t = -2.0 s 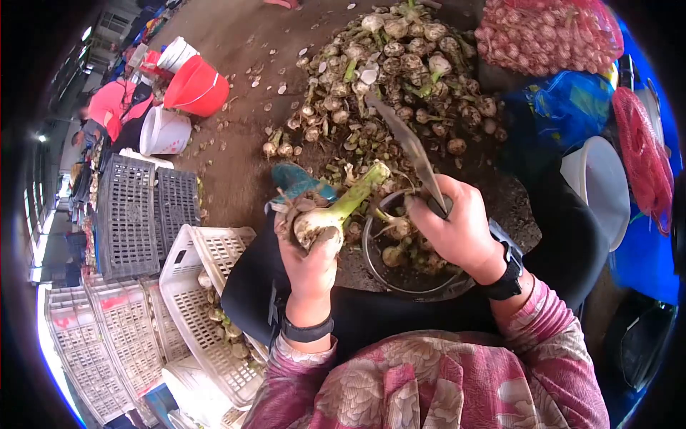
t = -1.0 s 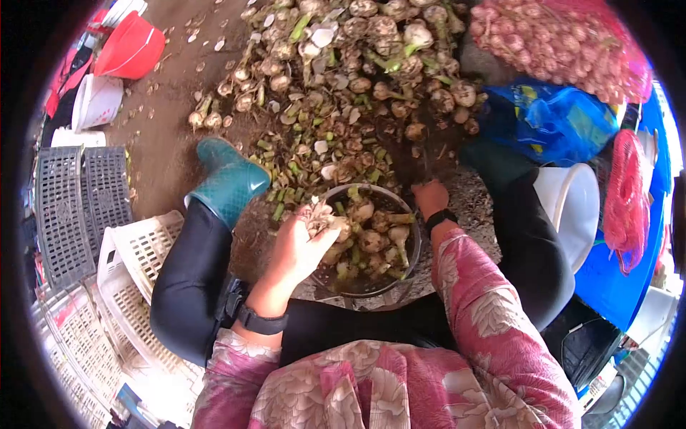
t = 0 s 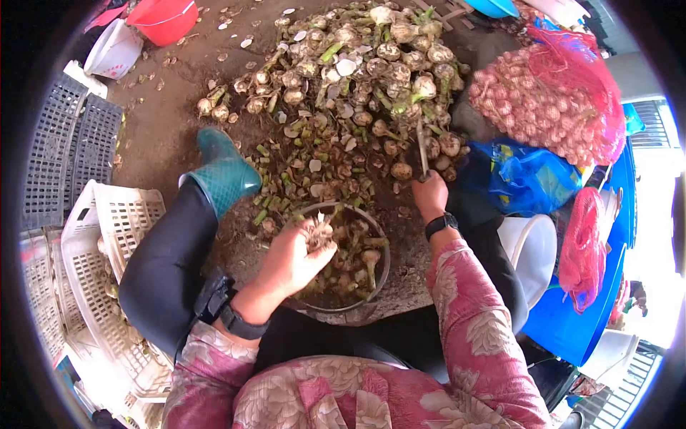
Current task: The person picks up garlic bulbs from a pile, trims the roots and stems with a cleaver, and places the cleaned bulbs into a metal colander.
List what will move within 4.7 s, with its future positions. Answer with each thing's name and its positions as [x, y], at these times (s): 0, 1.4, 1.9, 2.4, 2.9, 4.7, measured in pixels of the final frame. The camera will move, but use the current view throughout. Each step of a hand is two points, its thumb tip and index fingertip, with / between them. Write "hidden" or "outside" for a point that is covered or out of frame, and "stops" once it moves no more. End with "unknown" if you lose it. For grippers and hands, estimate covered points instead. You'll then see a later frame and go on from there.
metal cleaver: [422, 148] [298, 299] [361, 223] [358, 221] [489, 196] [317, 321]
garlic bulb with stem: hidden [298, 267] [283, 291] [261, 281] [353, 240] hidden
left hand: [330, 248]/[323, 231] [271, 258]/[316, 252] [313, 299]/[285, 240] [279, 298]/[242, 224] [364, 264]/[357, 232] [287, 295]/[347, 289]
right hand: [413, 183]/[427, 174] [338, 305]/[354, 291] [368, 255]/[373, 249] [372, 281]/[381, 277] [445, 238]/[439, 236] [362, 325]/[379, 313]

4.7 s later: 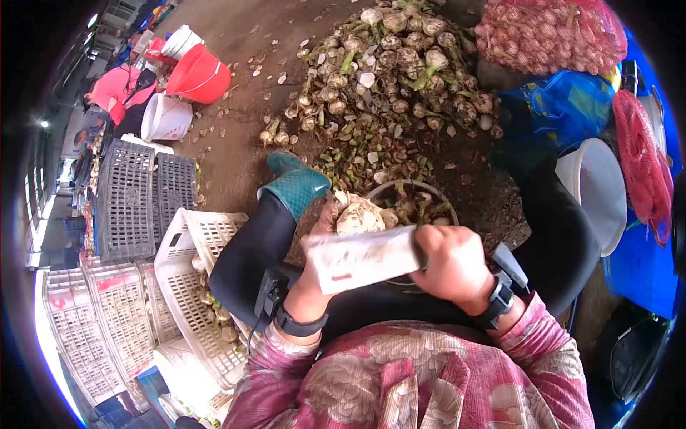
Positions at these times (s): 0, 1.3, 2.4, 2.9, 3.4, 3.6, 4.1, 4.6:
metal cleaver: [367, 258] [460, 113] [444, 115] [448, 153] [394, 224] [398, 185] [409, 202] [440, 111]
garlic bulb: [360, 220] [397, 211] hidden hidden hidden hidden hidden hidden
garlic bulb with stem: hidden hidden [407, 114] [334, 190] [357, 218] [355, 207] [310, 221] [385, 216]
left hand: [318, 210]/[369, 205] [399, 222]/[391, 197] [386, 176]/[385, 166] [345, 204]/[351, 176] [370, 251]/[372, 212] [378, 241]/[351, 184] [324, 227]/[301, 180] [387, 234]/[378, 212]
right hand: [411, 260]/[423, 244] [442, 153]/[450, 152] [420, 127]/[422, 130] [409, 212]/[424, 205] [416, 228]/[425, 219] [421, 208]/[432, 203] [406, 220]/[412, 215] [444, 144]/[450, 138]

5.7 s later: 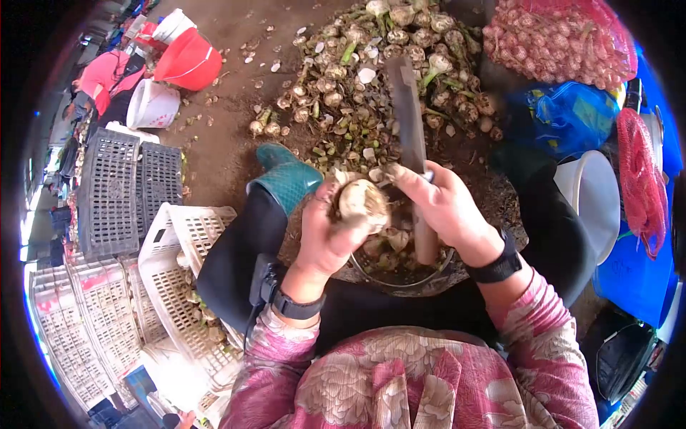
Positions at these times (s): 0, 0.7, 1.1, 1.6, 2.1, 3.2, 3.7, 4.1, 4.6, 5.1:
metal cleaver: [409, 129] [355, 270] [378, 196] [397, 176] [430, 187] [478, 150] [543, 134] [464, 159] [397, 190] [415, 169]
garlic bulb with stem: [362, 204] [359, 225] [338, 213] [323, 217] [305, 202] [373, 211] stops
garlic bulb with long green stem: [356, 34] [356, 34] [356, 34] [356, 34] [356, 34] [361, 29] [487, 159] [391, 232] [371, 223] [330, 216]
left hand: [359, 207]/[362, 180] [333, 200]/[374, 205] [371, 238]/[338, 174] [360, 271]/[313, 183] [338, 224]/[319, 157] [358, 56]/[346, 59] [443, 207]/[440, 187] [412, 257]/[402, 213] [385, 254]/[381, 209] [351, 234]/[318, 186]
right hand: [400, 173]/[404, 182] [398, 262]/[408, 238] [410, 224]/[422, 209] [425, 211]/[435, 206] [430, 213]/[435, 201] [463, 179]/[456, 178] [508, 159]/[501, 160] [458, 214]/[468, 207] [425, 218]/[436, 209] [429, 219]/[436, 209]

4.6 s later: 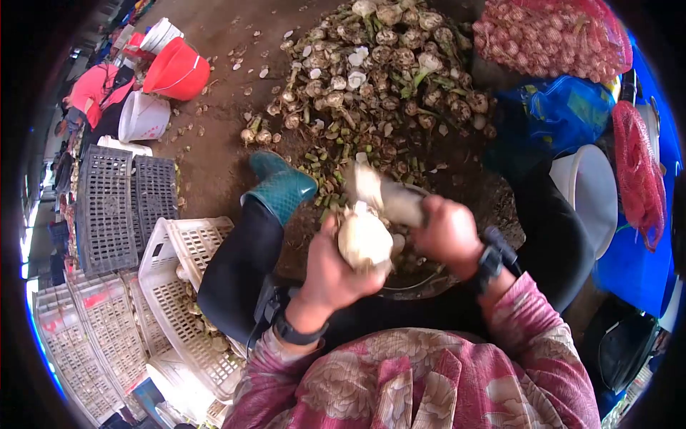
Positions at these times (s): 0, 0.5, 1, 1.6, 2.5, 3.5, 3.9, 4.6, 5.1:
metal cleaver: [390, 198] [407, 182] [479, 142] [471, 154] [438, 190] [425, 165] [393, 200] [492, 145] [471, 144]
garlic bulb with long green stem: [364, 239] [321, 232] [393, 217] [392, 232] stops
large garlic bulb with stem: hidden hidden hidden [331, 105] [397, 239] [317, 221] [292, 239] hidden hidden
left hand: [379, 269]/[374, 223] [344, 252]/[308, 205] [399, 234]/[391, 208] [340, 112]/[327, 121] [415, 274]/[405, 216] [350, 246]/[292, 186] [298, 261]/[264, 204] [320, 158]/[311, 157] [353, 112]/[339, 117]
right hand: [420, 225]/[430, 215] [422, 232]/[430, 222] [466, 190]/[467, 194] [454, 184]/[451, 187] [454, 233]/[465, 228] [422, 206]/[427, 204] [412, 240]/[413, 233] [463, 196]/[464, 204] [450, 174]/[445, 173]

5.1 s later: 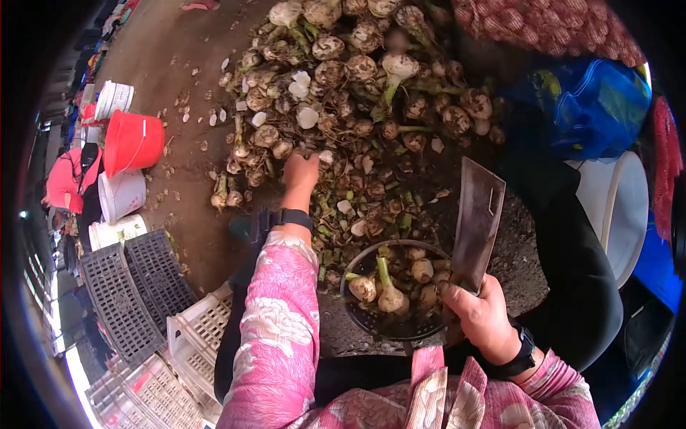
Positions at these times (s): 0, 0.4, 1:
metal cleaver: [476, 228] [427, 259] outside
garlic bulb with dirty roots: [303, 153] [415, 291] outside
left hand: [318, 153]/[306, 161] [379, 311]/[389, 268] outside
right hand: [444, 290]/[437, 283] [444, 317]/[455, 307] [398, 421]/[410, 419]

